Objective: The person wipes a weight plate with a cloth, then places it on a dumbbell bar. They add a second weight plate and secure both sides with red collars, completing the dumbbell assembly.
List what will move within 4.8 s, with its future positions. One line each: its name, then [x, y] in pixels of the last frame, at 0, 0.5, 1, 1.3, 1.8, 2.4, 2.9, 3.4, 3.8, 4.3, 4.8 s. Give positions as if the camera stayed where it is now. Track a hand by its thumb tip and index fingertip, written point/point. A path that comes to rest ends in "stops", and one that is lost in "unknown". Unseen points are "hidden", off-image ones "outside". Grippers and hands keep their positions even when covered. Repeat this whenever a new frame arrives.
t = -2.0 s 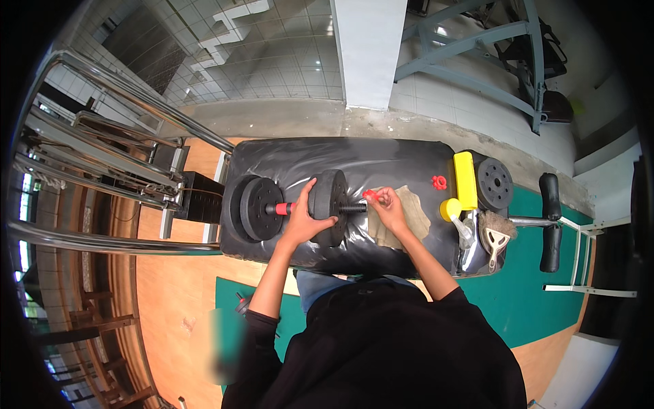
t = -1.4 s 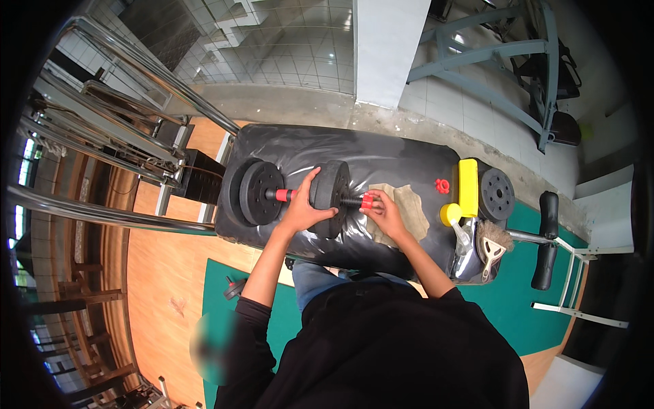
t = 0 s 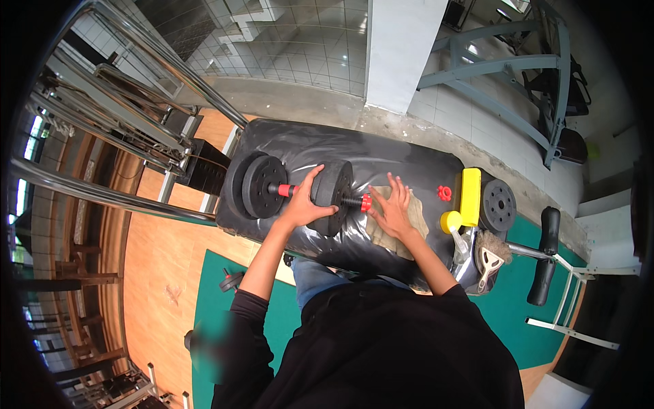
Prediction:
red dumbbell collar: [366, 202] [363, 203] [357, 202] [352, 201] [352, 201] [353, 202] [353, 207] [348, 204] [348, 206] [347, 215] [348, 215]
right hand: [366, 211]/[372, 187] [366, 218]/[370, 186] [364, 213]/[368, 184] [368, 206]/[379, 181] [329, 233]/[333, 185] [348, 217]/[363, 185] [357, 203]/[359, 200] [348, 210]/[353, 203] [346, 210]/[351, 209] [347, 203]/[345, 221] [346, 224]/[356, 210]

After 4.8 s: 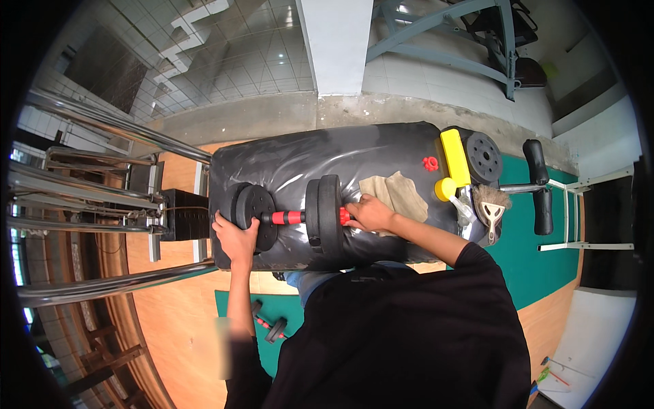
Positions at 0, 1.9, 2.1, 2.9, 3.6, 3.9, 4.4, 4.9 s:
left hand: [254, 219]/[217, 211] [256, 221]/[218, 214] [254, 217]/[217, 209] [254, 222]/[218, 213] [262, 229]/[227, 213] [263, 227]/[231, 201] [308, 225]/[300, 210] [303, 228]/[296, 214]
right hand: [346, 226]/[351, 208] [347, 221]/[349, 197] [343, 215]/[346, 194] [344, 215]/[340, 218] [357, 206]/[350, 206] [361, 207]/[354, 202] [347, 211]/[344, 210] [342, 209]/[338, 218]

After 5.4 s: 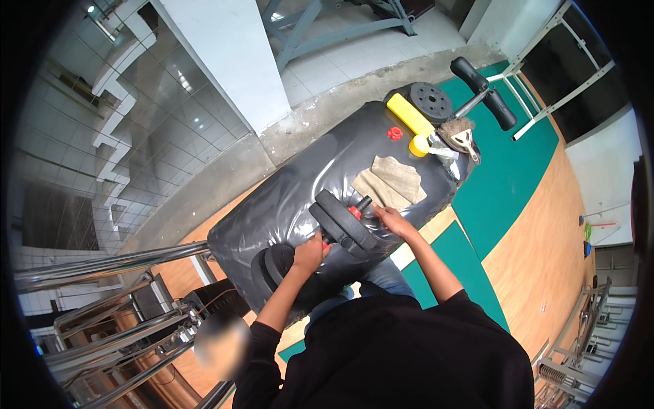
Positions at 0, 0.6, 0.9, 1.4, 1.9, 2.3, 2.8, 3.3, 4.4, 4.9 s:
black dumbbell with red handle: [317, 248] [313, 251] [316, 249] [305, 262] [310, 257] [314, 255] stops
red dumbbell collar: [394, 134] [338, 160] [299, 179] [256, 279] [255, 280] [273, 289] [274, 288] [275, 289] stops
left hand: [332, 247]/[317, 239] [330, 247]/[313, 238] [335, 247]/[315, 240] [315, 282]/[312, 265] [252, 276]/[257, 267] [268, 286]/[276, 282] [275, 286]/[274, 277] [272, 283]/[277, 276] [286, 302]/[270, 284] [298, 311]/[287, 282]
right hand: [371, 202]/[374, 215] [384, 134]/[381, 128] [299, 179]/[294, 173] [262, 282]/[254, 275] [269, 287]/[252, 256] [279, 274]/[273, 249] stops

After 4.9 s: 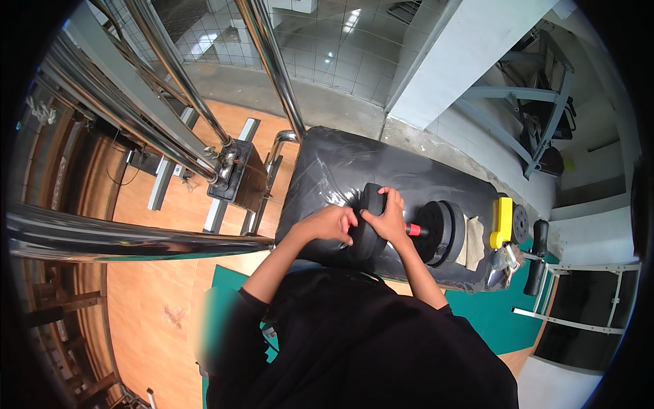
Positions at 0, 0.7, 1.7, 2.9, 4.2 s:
black dumbbell with red handle: [406, 228] [405, 228] [404, 230] [403, 242] [383, 239]
red dumbbell collar: [347, 218] [355, 219] [356, 223] [352, 236] hidden
left hand: [348, 252]/[354, 223] [347, 233]/[355, 208] [356, 230]/[356, 217] [341, 241]/[348, 229] [331, 232]/[324, 231]
right hand: [364, 213]/[381, 191] [364, 212]/[381, 191] [366, 216]/[381, 194] [356, 240]/[379, 212] [430, 246]/[430, 242]

